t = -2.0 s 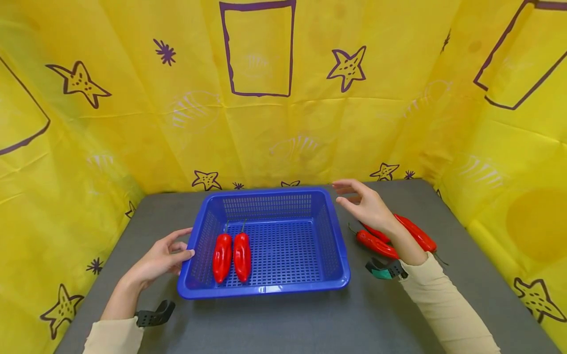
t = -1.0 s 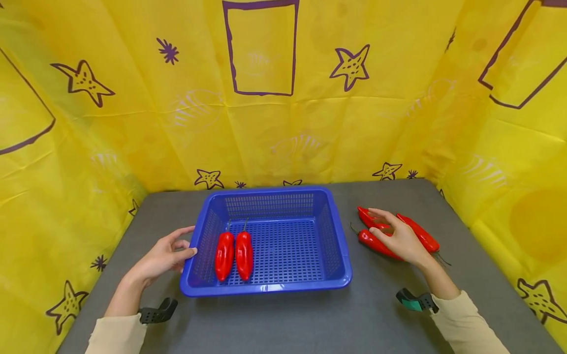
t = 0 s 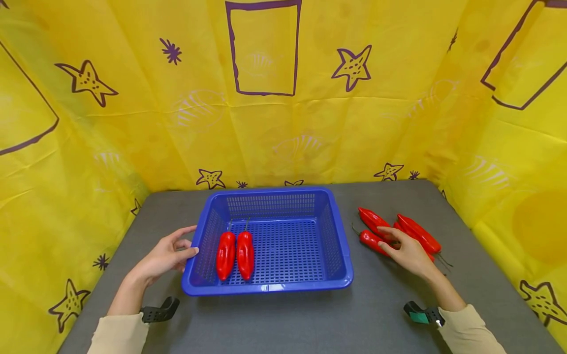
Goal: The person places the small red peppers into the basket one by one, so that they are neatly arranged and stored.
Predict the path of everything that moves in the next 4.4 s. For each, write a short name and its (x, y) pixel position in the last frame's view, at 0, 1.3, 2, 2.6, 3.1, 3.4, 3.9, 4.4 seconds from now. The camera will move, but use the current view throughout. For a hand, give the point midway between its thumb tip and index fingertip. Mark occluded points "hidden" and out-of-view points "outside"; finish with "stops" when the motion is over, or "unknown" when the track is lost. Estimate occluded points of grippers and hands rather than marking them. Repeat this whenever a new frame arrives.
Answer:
small red pepper: (377, 244) (377, 250) (380, 250) (379, 242) (375, 232) (370, 223) (354, 213) (330, 209)
right hand: (377, 238) (371, 245) (370, 241) (371, 230) (368, 217) (362, 208) (346, 196) (321, 193)

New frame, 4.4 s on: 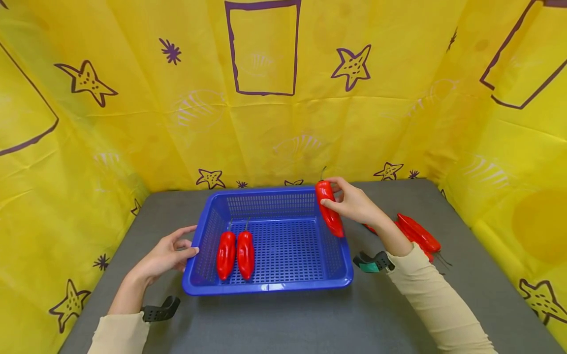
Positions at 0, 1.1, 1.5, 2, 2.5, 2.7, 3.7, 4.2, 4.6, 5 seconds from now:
small red pepper: (330, 208) (287, 217) (278, 224) (274, 233) (271, 241) (271, 246) (262, 253) (259, 255) stops
right hand: (321, 192) (278, 203) (270, 211) (266, 219) (264, 228) (264, 233) (255, 242) (252, 244) (251, 243) (257, 236)

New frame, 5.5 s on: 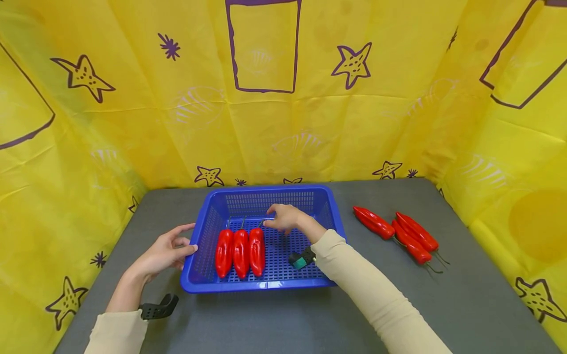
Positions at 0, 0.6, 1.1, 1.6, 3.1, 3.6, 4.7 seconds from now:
small red pepper: (375, 222) (375, 222) (375, 222) (375, 222) (372, 223) (369, 225) (352, 220)
right hand: (261, 220) (269, 202) (292, 185) (328, 177) (363, 212) (360, 213) (345, 216)

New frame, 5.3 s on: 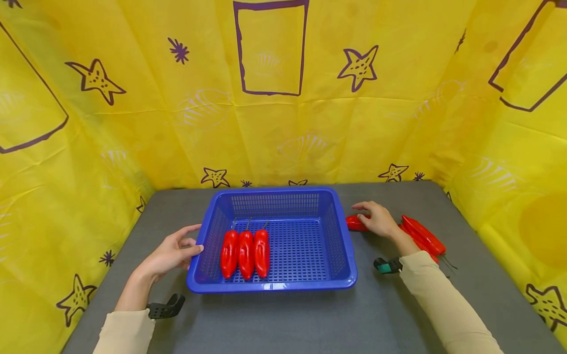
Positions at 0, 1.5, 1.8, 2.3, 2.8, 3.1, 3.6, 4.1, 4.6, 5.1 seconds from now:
small red pepper: (360, 223) (365, 222) (363, 221) (362, 224) (362, 224) (362, 224) (362, 224) (365, 223) (367, 219) (366, 211)
right hand: (354, 212) (377, 217) (373, 213) (367, 212) (372, 210) (370, 213) (367, 211) (370, 209) (369, 205) (366, 196)

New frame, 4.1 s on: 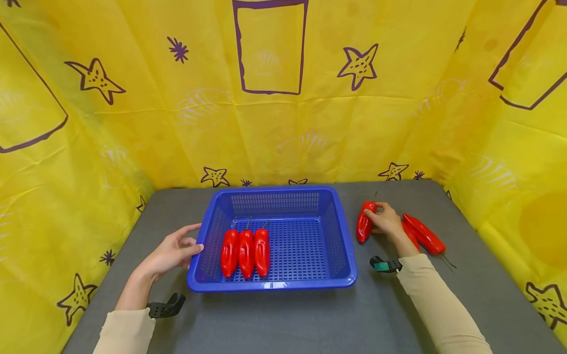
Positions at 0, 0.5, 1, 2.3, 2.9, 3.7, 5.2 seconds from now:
small red pepper: (365, 222) (367, 218) (366, 210) (332, 204) (308, 212) (290, 228) (279, 244)
right hand: (370, 208) (369, 204) (366, 195) (328, 186) (303, 195) (284, 213) (275, 229)

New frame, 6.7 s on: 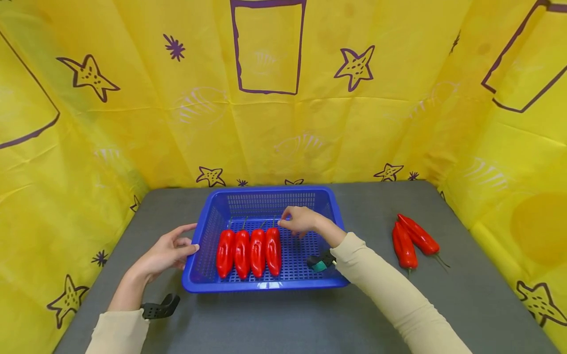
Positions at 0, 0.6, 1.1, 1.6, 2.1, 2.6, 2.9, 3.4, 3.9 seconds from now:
small red pepper: (405, 246) (405, 246) (405, 246) (405, 246) (405, 246) (405, 246) (404, 245) (400, 245) (390, 241)
right hand: (277, 224) (295, 208) (320, 199) (351, 200) (380, 215) (402, 231) (406, 238) (402, 240) (392, 237)

